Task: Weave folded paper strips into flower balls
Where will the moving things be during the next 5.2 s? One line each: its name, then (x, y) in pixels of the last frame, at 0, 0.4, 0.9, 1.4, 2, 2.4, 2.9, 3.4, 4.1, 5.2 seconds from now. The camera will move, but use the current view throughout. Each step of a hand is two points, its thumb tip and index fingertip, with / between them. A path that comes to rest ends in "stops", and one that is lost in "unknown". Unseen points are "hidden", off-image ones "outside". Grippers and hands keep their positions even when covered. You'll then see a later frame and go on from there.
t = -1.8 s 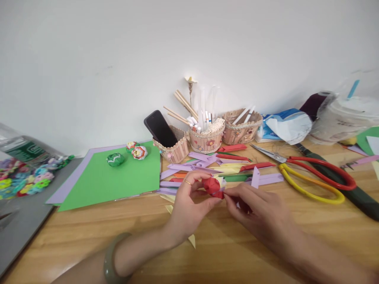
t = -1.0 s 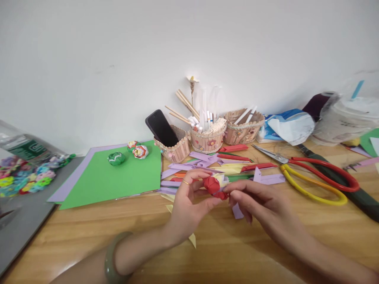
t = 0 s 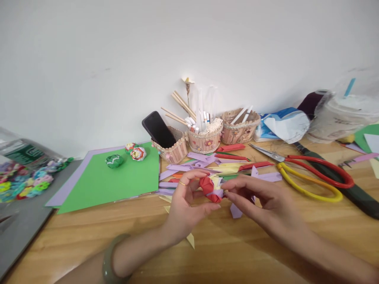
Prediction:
left hand: (221, 208)/(206, 178) (219, 205)/(206, 178) (218, 204)/(208, 180) (219, 205)/(210, 180) (222, 207)/(213, 179) (219, 204)/(209, 178) (221, 209)/(210, 180) (222, 210)/(214, 184) (219, 207)/(211, 180) (220, 204)/(214, 173)
right hand: (227, 191)/(220, 191) (224, 192)/(223, 196) (227, 197)/(223, 198) (226, 199)/(224, 204) (227, 198)/(223, 205) (226, 195)/(219, 201) (224, 199)/(226, 210) (225, 201)/(228, 213) (226, 199)/(222, 206) (225, 197)/(227, 207)

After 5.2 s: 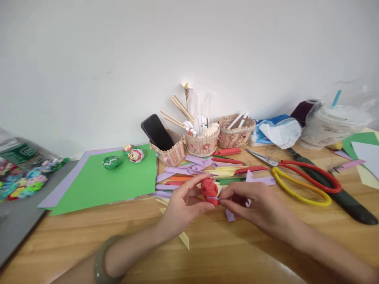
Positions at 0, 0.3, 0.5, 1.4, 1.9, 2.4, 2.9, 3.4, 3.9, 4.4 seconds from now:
left hand: (216, 207)/(210, 176) (215, 205)/(208, 178) (216, 207)/(209, 179) (216, 207)/(205, 177) (212, 205)/(201, 175) (216, 210)/(204, 180) stops
right hand: (220, 200)/(222, 209) (218, 201)/(222, 211) (218, 202)/(223, 211) (221, 199)/(219, 202) (228, 204)/(218, 201) (223, 199)/(220, 202) (229, 212)/(220, 205) (229, 190)/(224, 194) (226, 193)/(222, 196) (224, 196)/(223, 204)

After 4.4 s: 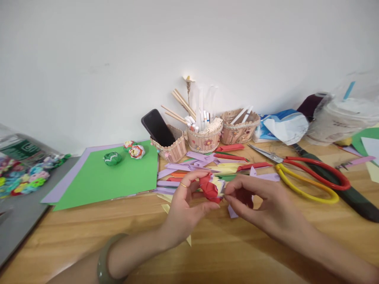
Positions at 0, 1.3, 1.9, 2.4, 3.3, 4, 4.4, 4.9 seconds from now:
red, purple and yellow woven paper flower ball: (212, 188) (214, 190) (215, 195) (215, 194) (214, 193) (212, 188) stops
left hand: (219, 205)/(206, 175) (221, 207)/(211, 177) (223, 216)/(212, 182) (222, 213)/(212, 180) (220, 214)/(209, 178) (215, 199)/(210, 170) (211, 195)/(210, 170) (214, 201)/(211, 173)
right hand: (228, 193)/(227, 201) (232, 194)/(226, 201) (228, 200)/(228, 214) (227, 193)/(228, 209) (226, 201)/(227, 211) (227, 196)/(226, 202) (229, 193)/(224, 198) (225, 198)/(225, 205)

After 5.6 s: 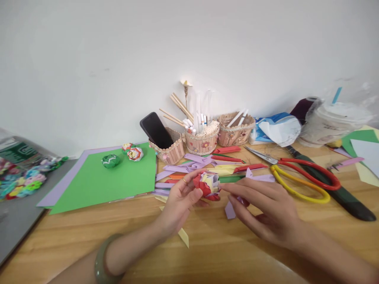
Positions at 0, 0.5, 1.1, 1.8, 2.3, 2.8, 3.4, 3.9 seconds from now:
left hand: (202, 189)/(202, 170) (207, 193)/(205, 171) (206, 189)/(202, 171) (209, 196)/(207, 175) (210, 199)/(208, 173) (210, 199)/(205, 171) (207, 195)/(202, 170) (214, 207)/(209, 173)
right hand: (231, 196)/(221, 191) (223, 194)/(220, 193) (231, 200)/(223, 195) (227, 193)/(226, 192) (240, 182)/(234, 184) (234, 193)/(224, 192) (236, 195)/(223, 191) (229, 196)/(222, 197)

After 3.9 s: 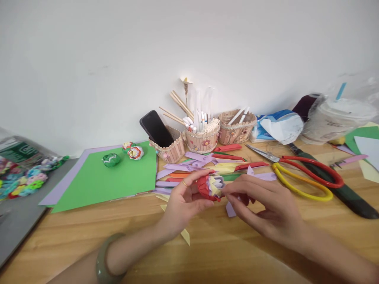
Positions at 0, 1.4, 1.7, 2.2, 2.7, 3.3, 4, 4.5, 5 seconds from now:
right hand: (230, 194)/(223, 195) (228, 196)/(222, 200) (228, 194)/(221, 198) (222, 192)/(224, 209) (225, 193)/(224, 202) (226, 198)/(224, 207) (223, 196)/(225, 209) (223, 195)/(226, 208) (221, 193)/(218, 203)

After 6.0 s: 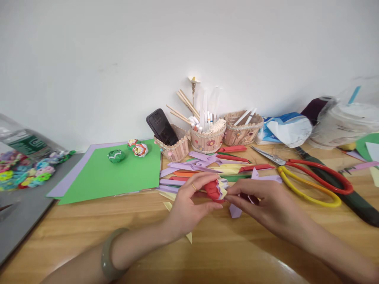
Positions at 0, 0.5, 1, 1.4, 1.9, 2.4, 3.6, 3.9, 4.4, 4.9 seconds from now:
red, purple and yellow woven paper flower ball: (216, 189) (218, 191) (211, 183) (211, 183) (212, 185) (218, 186) (217, 187) (215, 186) (217, 189) (216, 189)
left hand: (222, 207)/(219, 176) (225, 210)/(221, 179) (219, 197)/(208, 172) (220, 199)/(209, 173) (218, 203)/(215, 177) (219, 202)/(209, 164) (219, 204)/(213, 172) (219, 204)/(212, 171) (221, 208)/(215, 174) (219, 208)/(214, 174)
right hand: (227, 195)/(227, 205) (227, 197)/(229, 205) (236, 193)/(228, 189) (235, 196)/(224, 190) (233, 191)/(224, 192) (234, 191)/(228, 194) (235, 194)/(225, 200) (233, 193)/(225, 200) (233, 193)/(229, 205) (226, 194)/(228, 205)

